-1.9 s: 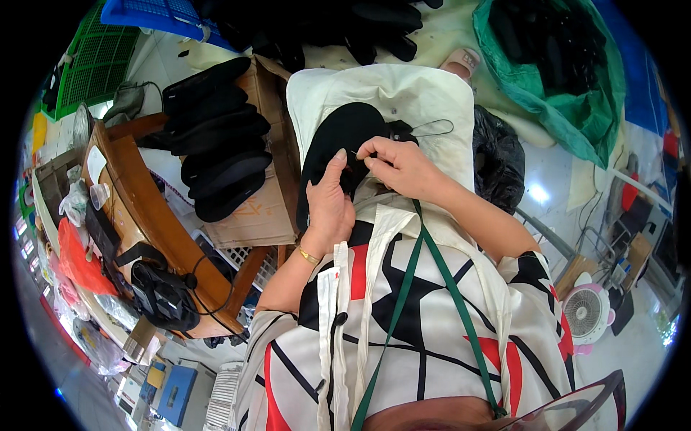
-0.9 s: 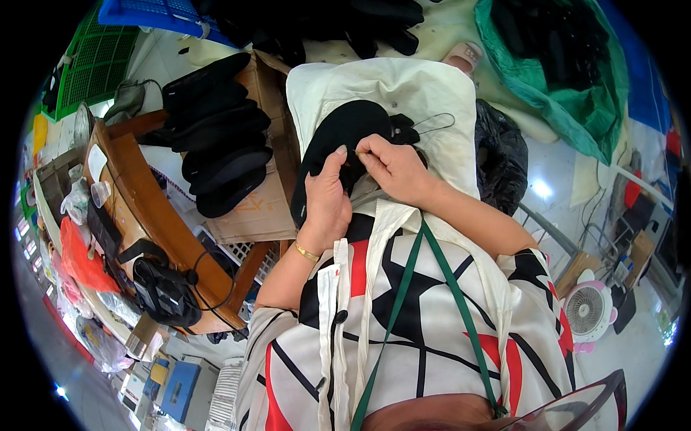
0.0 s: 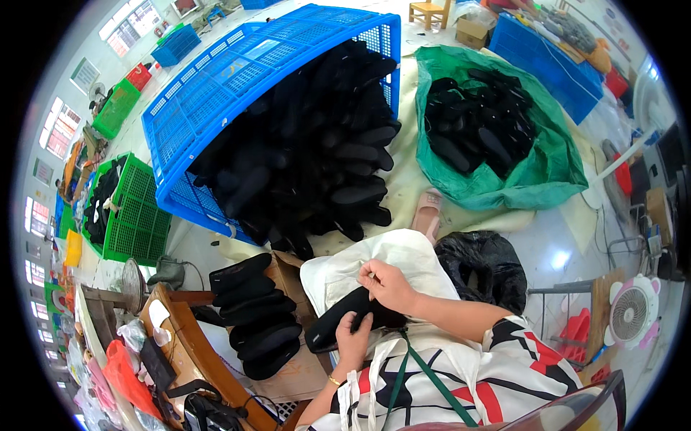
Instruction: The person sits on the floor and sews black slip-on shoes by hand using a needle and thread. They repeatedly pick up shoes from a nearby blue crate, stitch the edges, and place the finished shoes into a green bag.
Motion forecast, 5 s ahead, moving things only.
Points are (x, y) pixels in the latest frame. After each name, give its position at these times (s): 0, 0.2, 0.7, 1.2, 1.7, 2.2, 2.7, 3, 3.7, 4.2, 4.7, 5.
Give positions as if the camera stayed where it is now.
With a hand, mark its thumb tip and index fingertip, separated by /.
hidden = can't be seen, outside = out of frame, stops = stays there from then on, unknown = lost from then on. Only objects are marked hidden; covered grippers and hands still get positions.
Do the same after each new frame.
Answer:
black slip-on shoe: (340, 318) (337, 306) (412, 286) (404, 296) (401, 306) stops
small black bow with rhinestone: hidden hidden hidden hidden (395, 327) (402, 335) (403, 333) (403, 334) (411, 328) (421, 327) stops
left hand: (370, 316)/(366, 319) (370, 313)/(356, 318) (424, 317)/(419, 305) (418, 325)/(412, 311) (406, 331)/(396, 323) (397, 330)/(401, 329) (396, 329)/(400, 328) (396, 329)/(399, 328) (407, 332)/(408, 327) (417, 335)/(414, 327) stops
right hand: (360, 286)/(364, 286) (374, 293)/(375, 296) (559, 211)/(562, 217) (548, 226)/(555, 224) (557, 221)/(557, 217) (422, 330)/(417, 327) (421, 334)/(416, 330) (421, 333)/(416, 329) (420, 332)/(419, 332) (422, 331)/(421, 331) (426, 331)/(423, 332) (424, 334)/(417, 325)

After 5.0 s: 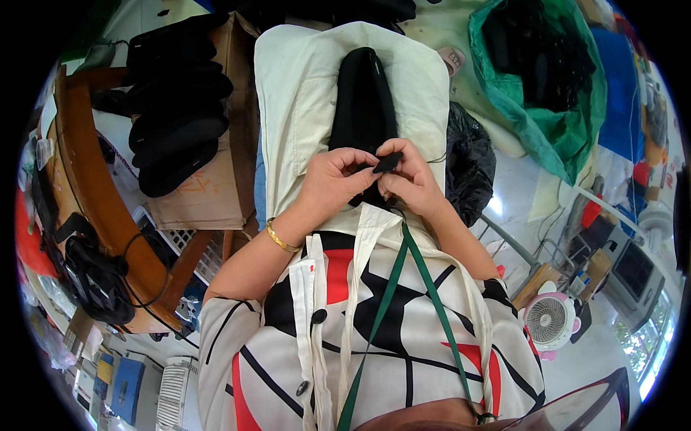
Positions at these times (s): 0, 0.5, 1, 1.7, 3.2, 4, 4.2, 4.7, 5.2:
black slip-on shoe: (364, 116) (364, 116) (364, 116) (364, 116) (355, 132) (354, 129) (353, 129) (354, 125) (344, 128)
sewing needle with black thread: hidden hidden hidden hidden (395, 158) (353, 172) (347, 171) (328, 163) (347, 131)
small black bow with rhinestone: (385, 164) (384, 159) (362, 148) (368, 155) hidden hidden hidden (342, 179) (338, 183)
left hand: (374, 171)/(376, 163) (375, 169)/(375, 161) (360, 162)/(360, 149) (361, 161)/(362, 151) (325, 192)/(348, 179) (329, 190)/(349, 180) (328, 190)/(345, 181) (327, 192)/(343, 181) (327, 185)/(340, 176)
right hand: (384, 175)/(379, 157) (385, 157)/(378, 146) (370, 152)/(372, 150) (382, 148)/(382, 151) (400, 164)/(394, 157) (371, 179)/(362, 172) (363, 175)/(356, 169) (344, 165)/(345, 158) (362, 119)/(359, 129)

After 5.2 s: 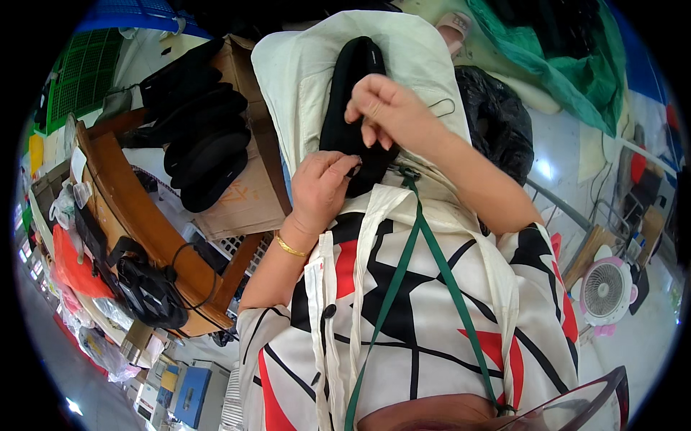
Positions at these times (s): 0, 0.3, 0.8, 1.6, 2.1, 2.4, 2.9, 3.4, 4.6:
sewing needle with black thread: (348, 114) (354, 126) (365, 146) (363, 160) (362, 161) (362, 160) (359, 158) (359, 161) (346, 148)
right hand: (359, 99)/(360, 110) (574, 27)/(567, 30) (382, 146)/(378, 140) (379, 165)/(378, 162) (375, 167)/(373, 162) (375, 165)/(373, 161) (367, 166)/(371, 159) (370, 170)/(372, 162) (356, 150)/(364, 146)

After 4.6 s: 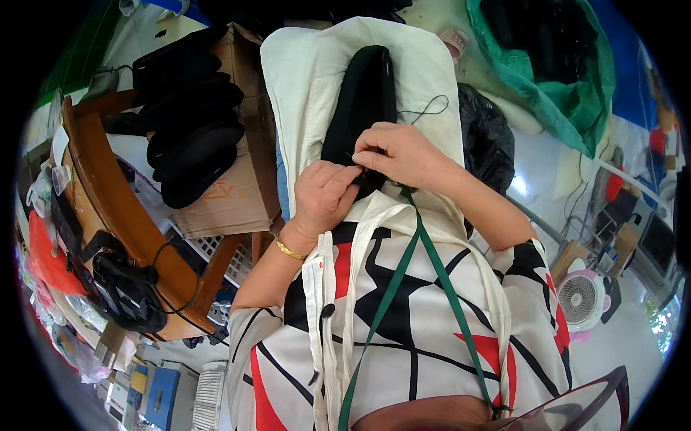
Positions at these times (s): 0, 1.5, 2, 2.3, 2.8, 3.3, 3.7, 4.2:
black slip-on shoe: (361, 112) (369, 124) (365, 122) (363, 123) (312, 109) (317, 127) (319, 133) (311, 121)
sewing needle with black thread: (350, 155) hidden hidden hidden (640, 103) (552, 67) (340, 80) (308, 72)
small black bow with rhinestone: (361, 173) (364, 169) (357, 159) (358, 157) (279, 127) (289, 94) (296, 99) (299, 100)
left hand: (352, 183)/(357, 170) (353, 174)/(357, 165) (353, 161)/(339, 157) (347, 184)/(318, 177) (238, 99)/(233, 79) (263, 72)/(247, 91) (299, 109)/(281, 106) (296, 112)/(285, 105)

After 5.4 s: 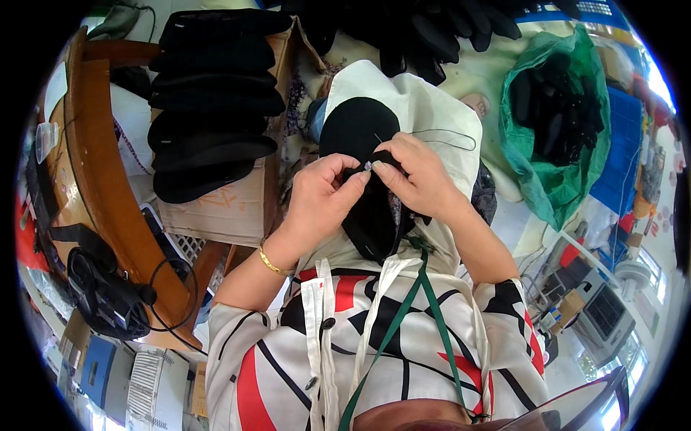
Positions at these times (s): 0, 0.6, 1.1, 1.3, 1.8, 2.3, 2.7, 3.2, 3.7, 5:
black slip-on shoe: (369, 185) (371, 179) (374, 190) (371, 189) (375, 186) (381, 190) (361, 196) (360, 199) (360, 202) (372, 201)
sewing needle with black thread: (379, 139) (399, 173) (412, 149) (403, 171) (394, 165) (386, 159) (380, 155) (368, 159) (366, 158) (379, 161)
small black bow with rhinestone: (367, 166) (360, 150) (360, 147) (360, 146) (360, 144) (364, 147) (350, 152) (352, 161) (355, 163) (362, 167)
left hand: (364, 175)/(360, 172) (352, 145)/(345, 132) (363, 161)/(365, 134) (362, 154)/(366, 135) (366, 163)/(359, 132) (381, 148)/(362, 140) (353, 141)/(347, 143) (353, 146)/(350, 148) (355, 149)/(355, 152) (368, 145)/(362, 155)
right hand: (378, 167)/(381, 154) (399, 193)/(411, 194) (446, 161)/(416, 183) (440, 173)/(412, 194) (461, 211)/(448, 203) (484, 212)/(483, 202) (386, 173)/(383, 170) (381, 176)/(377, 171) (373, 179)/(381, 174) (390, 175)/(394, 171)

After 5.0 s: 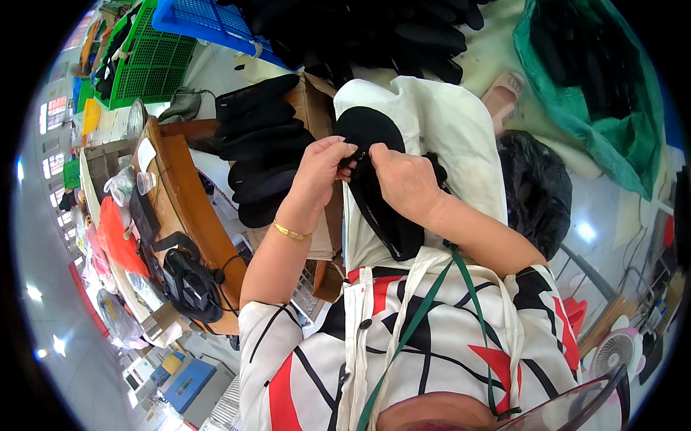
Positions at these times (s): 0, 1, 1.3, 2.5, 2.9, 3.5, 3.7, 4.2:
black slip-on shoe: (373, 189) (382, 191) (379, 185) (381, 183) (384, 198) (392, 182) (392, 214) (402, 222)
sewing needle with black thread: (365, 154) (490, 99) (515, 91) (396, 111) (382, 123) (406, 145) (421, 147) (457, 152)
left hand: (352, 145)/(349, 153) (347, 139)/(356, 147) (347, 141)/(355, 150) (365, 167)/(353, 138) (362, 157)/(361, 135) (397, 139)/(392, 128) (410, 166)/(406, 158) (407, 181)/(415, 157)
right hand: (381, 163)/(380, 158) (366, 102)/(367, 110) (534, 82)/(542, 86) (406, 98)/(406, 105) (381, 129)/(375, 153) (423, 144)/(425, 167) (425, 180)/(428, 198) (456, 174)/(457, 173)

